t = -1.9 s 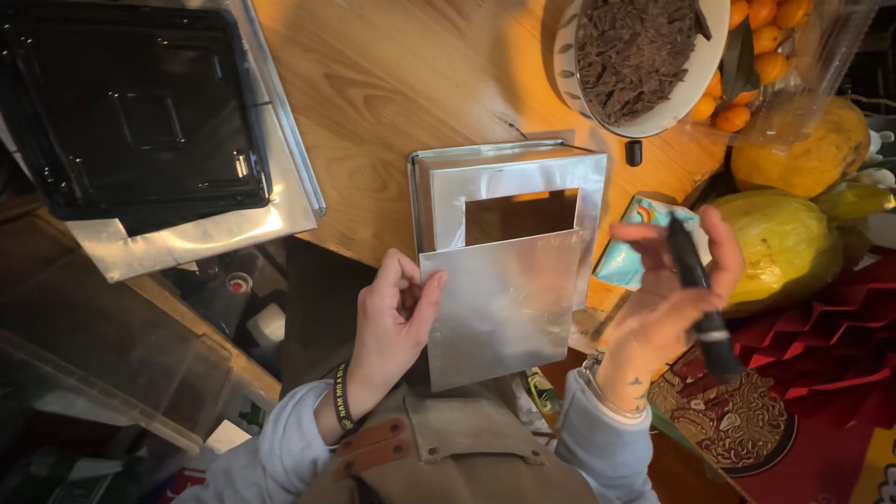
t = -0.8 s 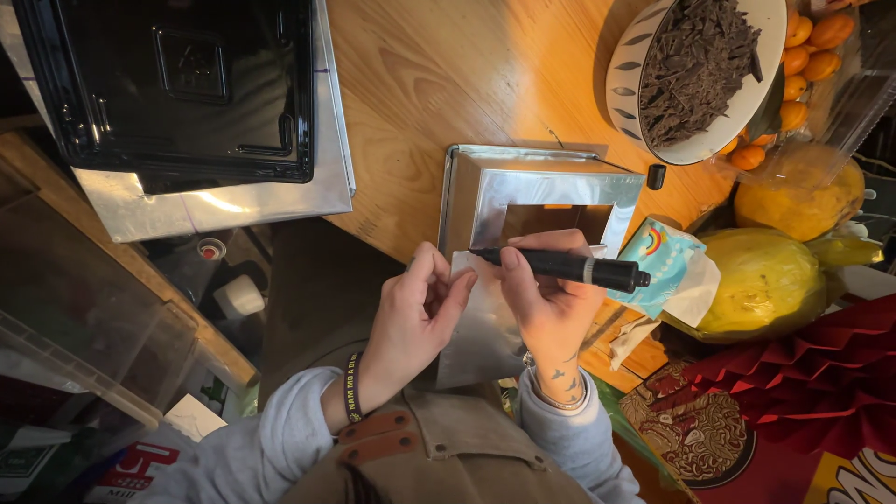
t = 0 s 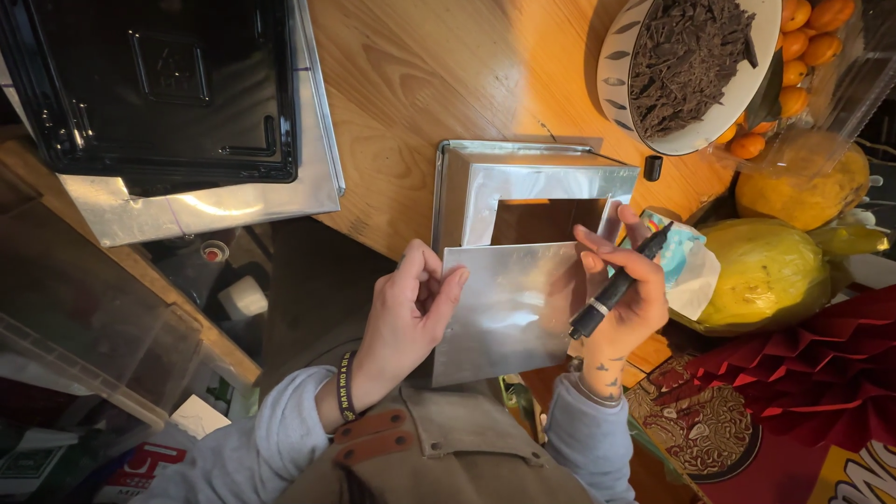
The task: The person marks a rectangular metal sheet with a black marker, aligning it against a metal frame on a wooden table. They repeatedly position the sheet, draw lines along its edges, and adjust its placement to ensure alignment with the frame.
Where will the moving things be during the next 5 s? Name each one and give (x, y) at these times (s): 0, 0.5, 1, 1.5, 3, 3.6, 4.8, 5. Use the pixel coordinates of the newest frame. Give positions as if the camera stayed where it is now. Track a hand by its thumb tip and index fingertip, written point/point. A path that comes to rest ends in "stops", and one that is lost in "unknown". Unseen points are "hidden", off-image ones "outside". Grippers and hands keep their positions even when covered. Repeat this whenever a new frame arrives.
flat metal sheet: (510, 311) (510, 306) (511, 307) (512, 305) (514, 305) (479, 310) stops
black marker: (619, 283) (624, 276) (625, 277) (625, 275) (702, 306) (562, 264) (555, 263) (564, 262)
right hand: (587, 248)/(598, 257) (588, 238)/(603, 250) (585, 236)/(602, 251) (587, 236)/(602, 250) (693, 287)/(711, 252) (499, 250)/(508, 240) (491, 246)/(497, 244) (495, 246)/(501, 244)

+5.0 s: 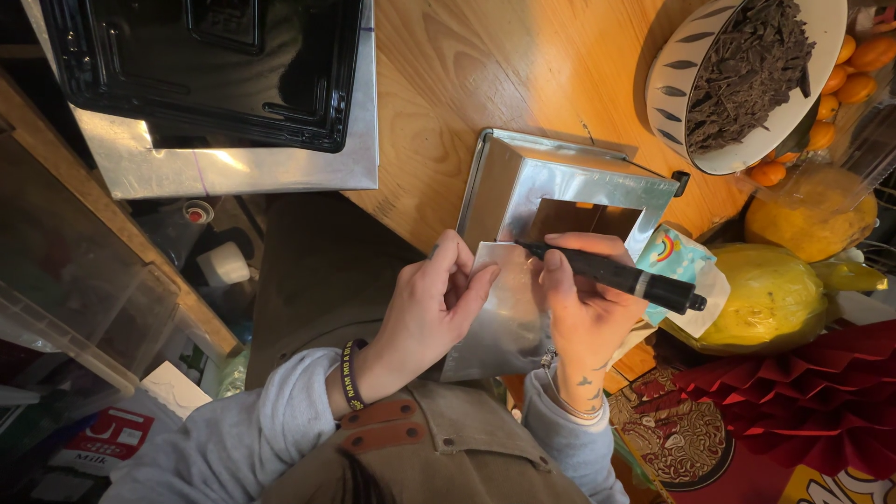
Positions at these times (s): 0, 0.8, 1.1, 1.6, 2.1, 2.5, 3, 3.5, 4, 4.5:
flat metal sheet: (514, 311) (513, 312) (508, 313) (507, 313) (513, 311) (513, 310) (511, 310) (503, 313) (542, 325) (602, 410)
black marker: (613, 274) (618, 275) (597, 272) (593, 272) (618, 274) (620, 275) (614, 274) (585, 274) (727, 359) (692, 415)
left hand: (494, 269)/(469, 285) (492, 271)/(466, 285) (491, 271)/(466, 283) (492, 269)/(467, 284) (492, 269)/(467, 284) (492, 269)/(467, 284) (490, 271)/(465, 286) (491, 270)/(465, 285) (494, 279)/(468, 289) (547, 438)/(523, 429)
right hand: (541, 249)/(546, 247) (551, 248)/(554, 245) (530, 248)/(536, 245) (527, 245)/(534, 242) (545, 244)/(551, 244) (551, 243)/(555, 241) (543, 245)/(548, 243) (514, 244)/(525, 241) (722, 317)/(724, 314) (637, 385)/(697, 394)

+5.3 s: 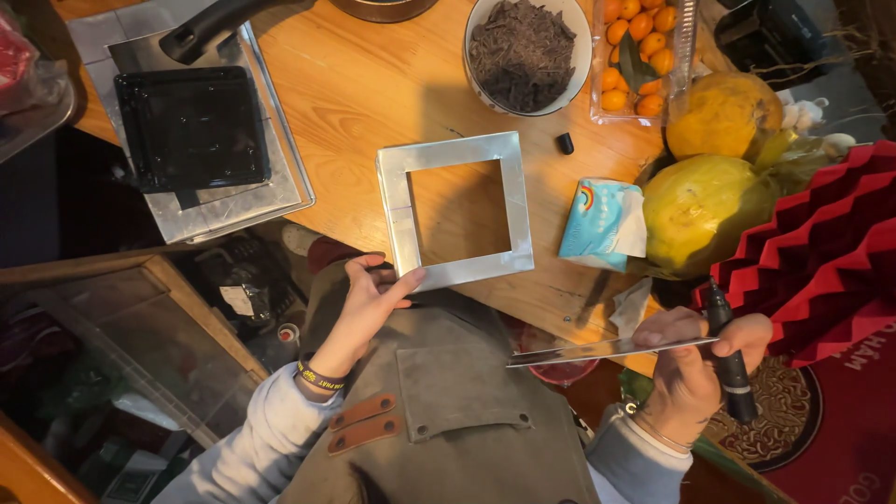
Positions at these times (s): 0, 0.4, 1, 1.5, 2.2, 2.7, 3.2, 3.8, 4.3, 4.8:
flat metal sheet: (613, 351) (617, 359) (612, 369) (548, 341) (461, 262) (462, 251) (458, 259) (458, 254) stops
black marker: (728, 350) (734, 362) (728, 381) (651, 342) (556, 248) (563, 235) (552, 248) (551, 237) (556, 240) (545, 225)
square metal frame with cut-out: (458, 211) (452, 206) (444, 196) (462, 240) (473, 188) stops
left hand: (417, 272)/(385, 262) (394, 263)/(403, 277) (386, 261)/(400, 273) (421, 180)/(366, 186) (399, 248)/(388, 244) (409, 236)/(398, 245) (406, 239)/(386, 260) (408, 235)/(389, 250) (410, 232)/(391, 249) (411, 235)/(398, 248)
right hand: (681, 339)/(722, 345) (693, 354)/(727, 350) (683, 366)/(721, 368) (608, 319)/(643, 328) (512, 228)/(540, 233) (525, 215)/(557, 220) (514, 229)/(545, 233) (508, 217)/(547, 219) (512, 220)/(551, 222) (508, 208)/(539, 210)

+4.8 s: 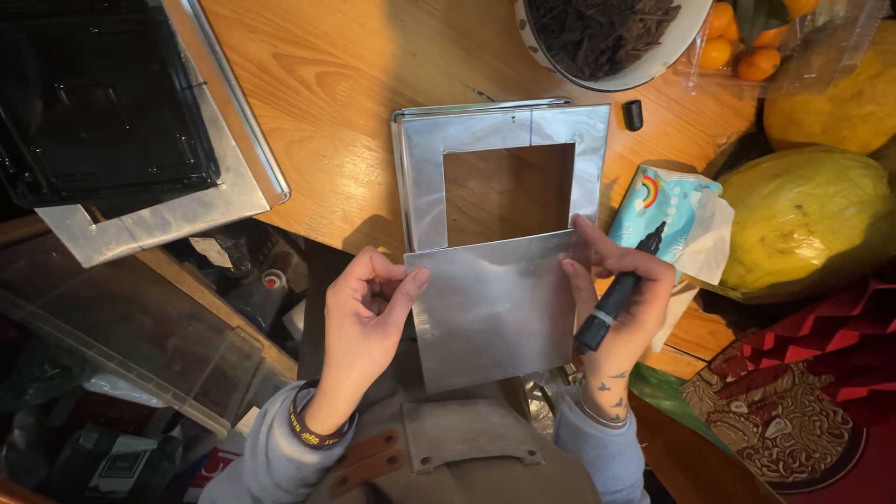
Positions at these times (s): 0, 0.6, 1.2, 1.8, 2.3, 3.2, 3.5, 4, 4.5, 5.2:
flat metal sheet: (496, 309) (495, 313) (493, 312) (495, 313) (495, 313) (492, 312) (493, 312) (494, 313) (490, 313) (444, 318)
black marker: (619, 290) (627, 293) (637, 299) (639, 303) (638, 301) (637, 299) (637, 298) (639, 299) (671, 306) (479, 246)
right hand: (563, 250)/(613, 267) (566, 260)/(619, 270) (565, 259)/(627, 272) (572, 259)/(623, 275) (573, 259)/(623, 276) (572, 256)/(623, 273) (570, 255)/(624, 270) (572, 254)/(624, 272) (662, 275)/(661, 265) (418, 243)/(417, 239)

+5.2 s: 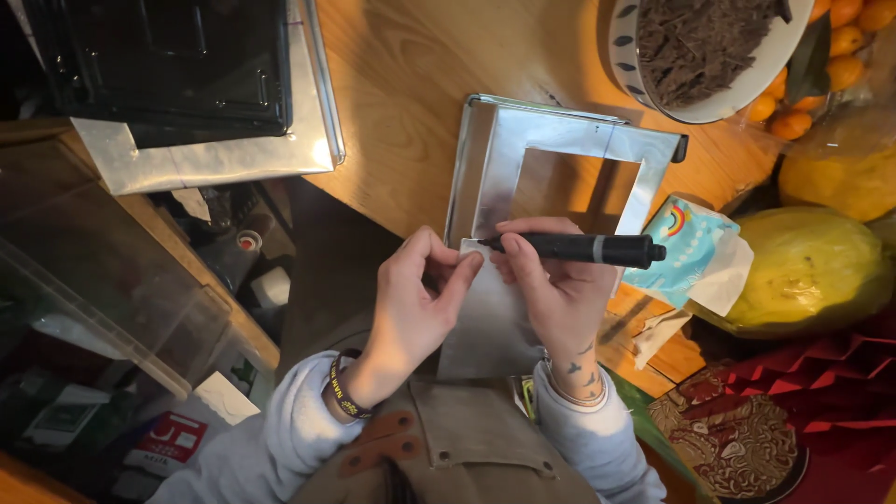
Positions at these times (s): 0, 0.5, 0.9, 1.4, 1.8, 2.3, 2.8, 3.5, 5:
flat metal sheet: (501, 311) (493, 310) (496, 310) (504, 309) (504, 309) (496, 309) (492, 309) (503, 308) (560, 375)
black marker: (574, 248) (558, 250) (569, 253) (588, 254) (596, 255) (568, 253) (559, 251) (594, 255) (708, 436)
left hand: (476, 257)/(454, 268) (476, 257)/(454, 267) (475, 255)/(455, 268) (475, 255)/(455, 267) (475, 255)/(454, 267) (474, 256)/(455, 266) (473, 257)/(454, 267) (473, 255)/(454, 268) (492, 350)/(482, 351)
right hand: (511, 234)/(507, 230) (492, 238)/(495, 230) (503, 236)/(505, 231) (526, 232)/(525, 231) (532, 233)/(531, 233) (502, 233)/(504, 231) (495, 236)/(496, 233) (529, 233)/(530, 230) (710, 406)/(702, 392)

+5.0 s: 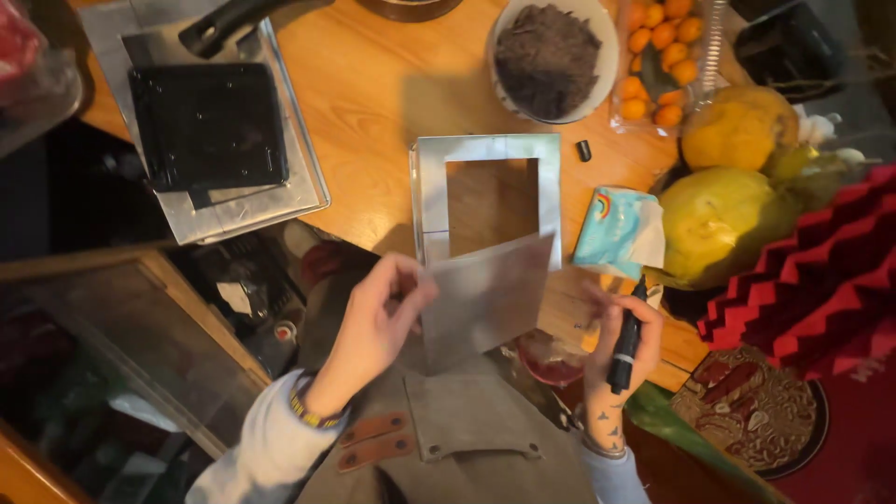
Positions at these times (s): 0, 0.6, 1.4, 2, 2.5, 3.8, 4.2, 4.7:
flat metal sheet: (486, 300) (562, 399) (551, 349) (547, 304) (530, 286) (499, 195) stops
black marker: (629, 336) (675, 415) (683, 375) (683, 306) (699, 286) (608, 182) (605, 178) (601, 182)
left hand: (432, 289)/(423, 289) (480, 397)/(461, 395) (450, 297)/(402, 224) (440, 280)/(392, 206) (441, 286)/(393, 205) (398, 226)/(384, 184) (394, 225)/(382, 189) (390, 226)/(381, 196)
right hand: (618, 308)/(617, 304) (622, 407)/(647, 407) (652, 376)/(649, 371) (674, 312)/(656, 314) (605, 276)/(662, 277) (557, 165)/(595, 173) (556, 161)/(592, 169) (553, 163)/(587, 171)

